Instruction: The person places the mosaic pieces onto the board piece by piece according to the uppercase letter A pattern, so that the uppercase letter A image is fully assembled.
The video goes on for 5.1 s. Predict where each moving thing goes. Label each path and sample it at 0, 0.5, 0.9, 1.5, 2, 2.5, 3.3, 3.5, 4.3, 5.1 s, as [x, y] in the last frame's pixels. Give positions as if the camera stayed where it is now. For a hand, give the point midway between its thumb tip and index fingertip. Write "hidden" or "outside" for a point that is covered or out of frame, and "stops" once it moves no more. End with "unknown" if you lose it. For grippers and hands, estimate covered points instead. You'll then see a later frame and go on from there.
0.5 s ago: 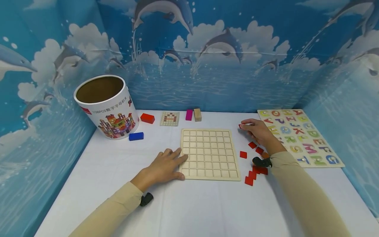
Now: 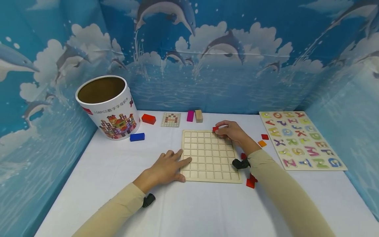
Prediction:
red square tile: [215, 130] [207, 134] stops
red square tile: [265, 137] [265, 137] [265, 137] [265, 137] [264, 136] [259, 135] [234, 132] [230, 133] [215, 139] [215, 140]
right hand: [222, 129] [213, 134] [217, 131] [273, 130] [269, 136] [266, 133] [240, 128] [235, 130] [220, 139] [248, 135]

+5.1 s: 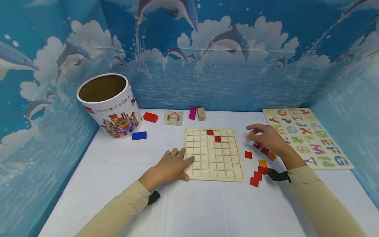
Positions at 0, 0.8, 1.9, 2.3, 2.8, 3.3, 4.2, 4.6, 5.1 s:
red square tile: [248, 155] [248, 155] [239, 143] [228, 143] stops
red square tile: [258, 176] [258, 176] [258, 176] [258, 176] [258, 176] [258, 176] [256, 170] [260, 159] [237, 147]
right hand: [252, 133] [252, 153] [243, 143] [231, 143] [232, 143] [253, 152] [259, 172] [261, 156] [243, 147]

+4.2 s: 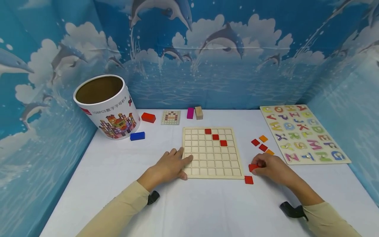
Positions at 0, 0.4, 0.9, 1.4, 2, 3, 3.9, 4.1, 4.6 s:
red square tile: [253, 167] [256, 156] [234, 145] [225, 149] stops
red square tile: [249, 180] [249, 180] [249, 180] [249, 180] [249, 180] [252, 173] [227, 156] stops
right hand: [257, 169] [258, 153] [241, 144] [232, 149] [247, 159] [253, 172] [234, 156] [233, 156] [241, 150]

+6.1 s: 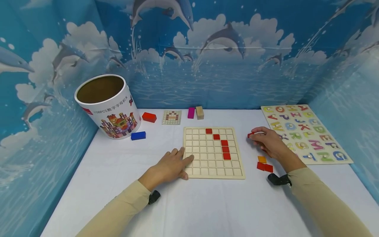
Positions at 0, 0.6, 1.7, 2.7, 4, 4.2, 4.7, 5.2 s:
red square tile: [250, 135] [208, 133] [202, 137] stops
red square tile: [264, 148] [264, 148] [264, 148] [266, 147] [197, 140] [196, 142] stops
right hand: [256, 133] [213, 133] [255, 132] [267, 147] [202, 142] [202, 143] [216, 136] [269, 154]

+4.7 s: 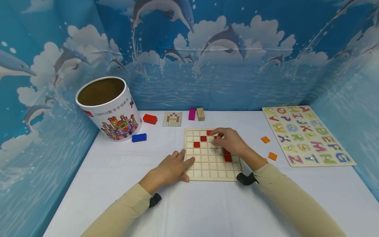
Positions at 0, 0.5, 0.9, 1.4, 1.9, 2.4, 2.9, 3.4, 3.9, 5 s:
red square tile: [271, 170] [271, 170] [271, 170] [273, 170] [271, 153] [236, 136] [200, 149] [197, 151] stops
right hand: [217, 138] [271, 156] [274, 171] [277, 172] [274, 152] [241, 136] [208, 149] [204, 151] [205, 152] [270, 153]

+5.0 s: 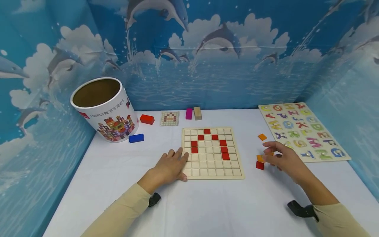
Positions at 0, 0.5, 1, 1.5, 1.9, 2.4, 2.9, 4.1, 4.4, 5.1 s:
red square tile: [260, 165] [259, 165] [260, 169] [254, 153] [216, 146] [197, 157] stops
right hand: [266, 150] [263, 163] [261, 170] [256, 154] [222, 145] [203, 157] [203, 156] [266, 132] [266, 135] [265, 138]

